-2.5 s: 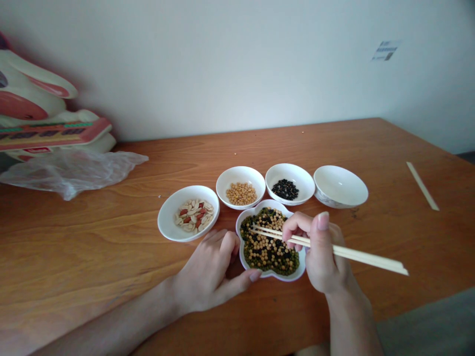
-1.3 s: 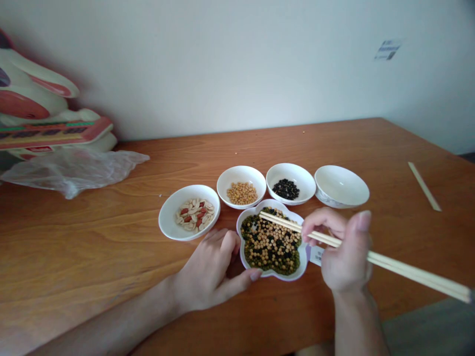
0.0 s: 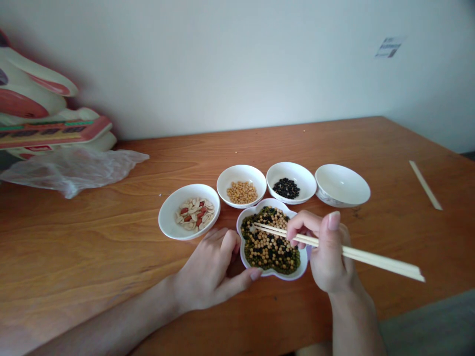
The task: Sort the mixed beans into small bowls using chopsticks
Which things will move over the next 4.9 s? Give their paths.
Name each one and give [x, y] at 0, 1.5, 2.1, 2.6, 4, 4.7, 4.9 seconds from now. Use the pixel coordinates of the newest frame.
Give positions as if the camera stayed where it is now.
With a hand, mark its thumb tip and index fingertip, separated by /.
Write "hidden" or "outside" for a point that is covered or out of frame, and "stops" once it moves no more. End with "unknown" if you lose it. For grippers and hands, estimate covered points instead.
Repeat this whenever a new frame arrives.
pair of wooden chopsticks: [338, 249] [382, 247] [327, 247] [342, 247] [329, 246] [332, 247] [328, 247]
right hand: [331, 217]/[290, 247] [444, 219]/[334, 221] [314, 212]/[283, 244] [330, 210]/[292, 239] [317, 213]/[285, 247] [326, 214]/[287, 246] [319, 214]/[285, 246]

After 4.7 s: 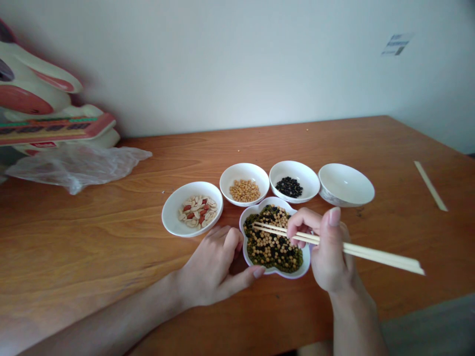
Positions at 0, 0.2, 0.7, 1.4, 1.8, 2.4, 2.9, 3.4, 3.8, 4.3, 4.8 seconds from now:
pair of wooden chopsticks: [338, 246] [334, 245] [334, 245] [365, 259] [360, 257] [344, 248] [337, 247] [345, 248] [384, 247] [372, 249] [333, 246]
right hand: [332, 212]/[291, 244] [325, 212]/[289, 245] [322, 210]/[289, 244] [432, 239]/[314, 235] [361, 214]/[297, 229] [339, 215]/[293, 244] [330, 214]/[289, 243] [341, 213]/[294, 242] [453, 223]/[341, 224] [391, 210]/[314, 232] [325, 214]/[287, 246]

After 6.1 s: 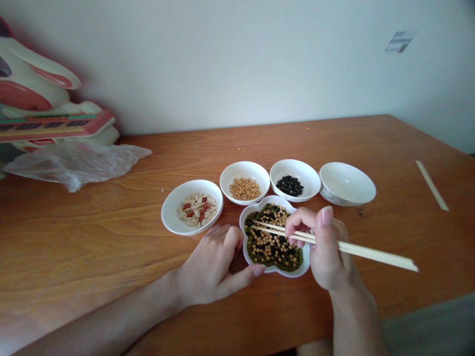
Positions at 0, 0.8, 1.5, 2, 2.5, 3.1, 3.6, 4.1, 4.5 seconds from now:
pair of wooden chopsticks: [335, 244] [338, 246] [392, 247] [345, 245] [330, 244] [335, 246] [335, 244] [348, 249] [334, 246]
right hand: [324, 211]/[290, 244] [326, 210]/[290, 243] [422, 208]/[336, 218] [342, 209]/[296, 241] [318, 212]/[286, 243] [322, 212]/[289, 243] [323, 211]/[290, 243] [342, 214]/[294, 243] [323, 212]/[289, 243]

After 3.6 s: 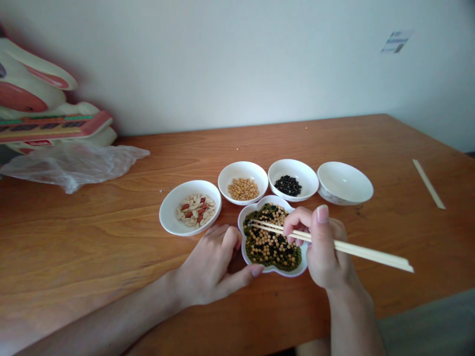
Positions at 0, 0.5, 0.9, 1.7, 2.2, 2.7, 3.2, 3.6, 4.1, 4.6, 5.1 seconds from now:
pair of wooden chopsticks: [332, 243] [344, 247] [330, 245] [330, 245] [329, 244] [339, 247] [387, 244] [378, 248] [365, 247] [353, 244] [347, 245]
right hand: [319, 211]/[287, 243] [338, 213]/[292, 242] [319, 211]/[286, 243] [316, 212]/[285, 243] [318, 211]/[283, 243] [333, 211]/[291, 244] [453, 217]/[339, 219] [412, 210]/[320, 229] [367, 211]/[308, 242] [350, 210]/[301, 242] [341, 212]/[298, 242]

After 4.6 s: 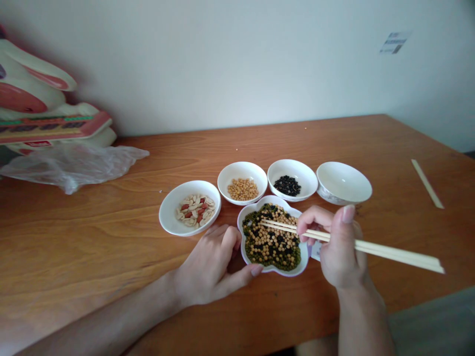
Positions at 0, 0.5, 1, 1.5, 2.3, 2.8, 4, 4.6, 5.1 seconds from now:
pair of wooden chopsticks: [351, 243] [345, 244] [347, 244] [367, 251] [358, 246] [348, 245] [346, 244] [345, 244] [340, 242]
right hand: [348, 210]/[300, 242] [339, 211]/[297, 241] [339, 209]/[297, 242] [407, 218]/[310, 226] [359, 214]/[304, 241] [339, 212]/[298, 240] [336, 210]/[297, 239] [340, 211]/[295, 240] [334, 207]/[293, 239]

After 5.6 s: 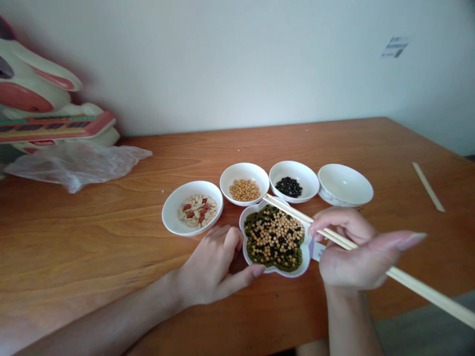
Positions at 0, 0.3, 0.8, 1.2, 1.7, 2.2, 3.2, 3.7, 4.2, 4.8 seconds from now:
pair of wooden chopsticks: [369, 256] [338, 243] [353, 249] [339, 246] [343, 247] [339, 246] [350, 241] [353, 244] [340, 242] [335, 240]
right hand: [412, 234]/[310, 236] [361, 215]/[291, 225] [355, 216]/[302, 245] [332, 215]/[292, 243] [335, 214]/[294, 242] [329, 212]/[292, 241] [372, 206]/[298, 217] [366, 209]/[303, 240] [342, 211]/[296, 243] [331, 209]/[291, 239]

